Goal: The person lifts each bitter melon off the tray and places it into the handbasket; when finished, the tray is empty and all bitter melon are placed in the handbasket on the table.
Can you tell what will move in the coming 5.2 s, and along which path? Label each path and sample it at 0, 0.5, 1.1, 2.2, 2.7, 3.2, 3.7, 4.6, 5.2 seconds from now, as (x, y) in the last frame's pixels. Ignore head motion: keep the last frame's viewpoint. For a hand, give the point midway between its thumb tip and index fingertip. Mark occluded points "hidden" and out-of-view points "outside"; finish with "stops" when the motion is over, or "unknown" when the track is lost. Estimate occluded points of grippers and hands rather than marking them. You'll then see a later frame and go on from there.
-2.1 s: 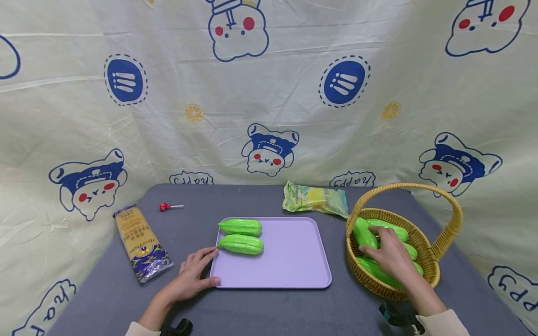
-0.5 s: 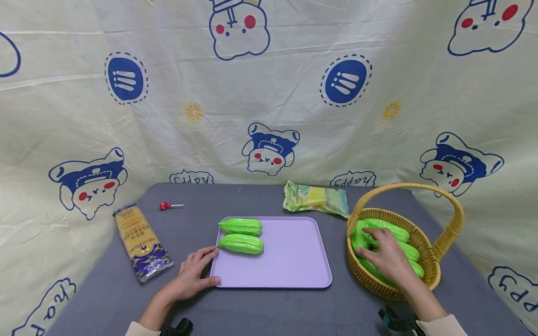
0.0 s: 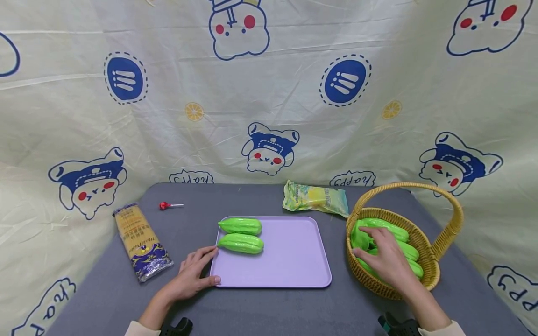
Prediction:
green bitter melon: (241, 244) (241, 244) (241, 244) (241, 244) (241, 244) (241, 244) (241, 242) (245, 244) (254, 246)
right hand: (363, 237) (345, 239) (320, 247) (281, 248) (272, 245) (264, 243) (261, 242) (263, 241) (274, 244)

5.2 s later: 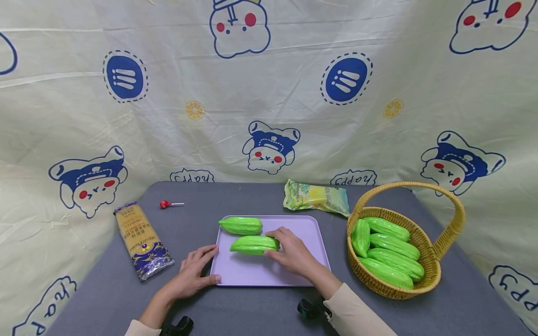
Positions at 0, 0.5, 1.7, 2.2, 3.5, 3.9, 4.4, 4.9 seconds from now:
green bitter melon: (255, 245) (266, 248) (312, 242) (337, 239) (381, 231) (390, 227) stops
right hand: (275, 243) (287, 244) (333, 240) (357, 238) (405, 231) (411, 228) stops

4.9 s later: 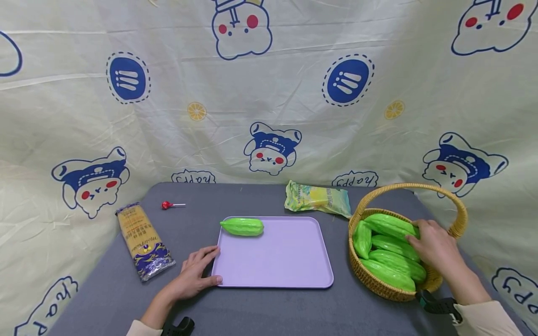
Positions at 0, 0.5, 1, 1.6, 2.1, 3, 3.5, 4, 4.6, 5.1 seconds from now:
right hand: (417, 229) (418, 230) (418, 231) (410, 228) (411, 227) (409, 225) (406, 226) (395, 226) (370, 234) (347, 240)

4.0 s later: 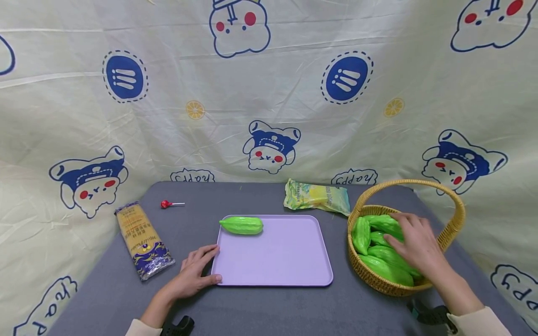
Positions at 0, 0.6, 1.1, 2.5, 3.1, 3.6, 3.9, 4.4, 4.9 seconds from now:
right hand: (395, 224) (369, 233) (346, 238) (286, 237) (274, 232) (270, 228) (267, 226) (264, 224) (260, 223)

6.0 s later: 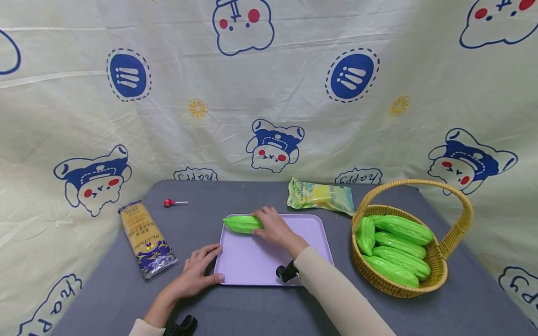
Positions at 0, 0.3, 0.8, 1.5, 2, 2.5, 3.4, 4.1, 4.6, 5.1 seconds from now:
green bitter melon: (245, 224) (247, 222) (250, 221) (266, 220) (284, 221) (311, 222) (359, 237) (389, 248) (395, 252) (396, 252)
right hand: (262, 222) (264, 222) (268, 220) (283, 219) (302, 220) (328, 222) (375, 238) (404, 246) (410, 252) (411, 252)

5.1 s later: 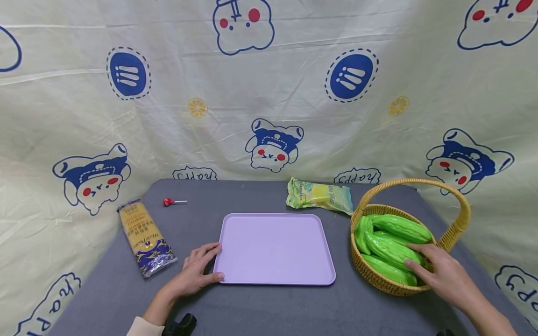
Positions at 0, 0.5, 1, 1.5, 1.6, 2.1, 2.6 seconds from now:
green bitter melon: (394, 251) (394, 248) (397, 242) (397, 240) (397, 240) (397, 240) hidden

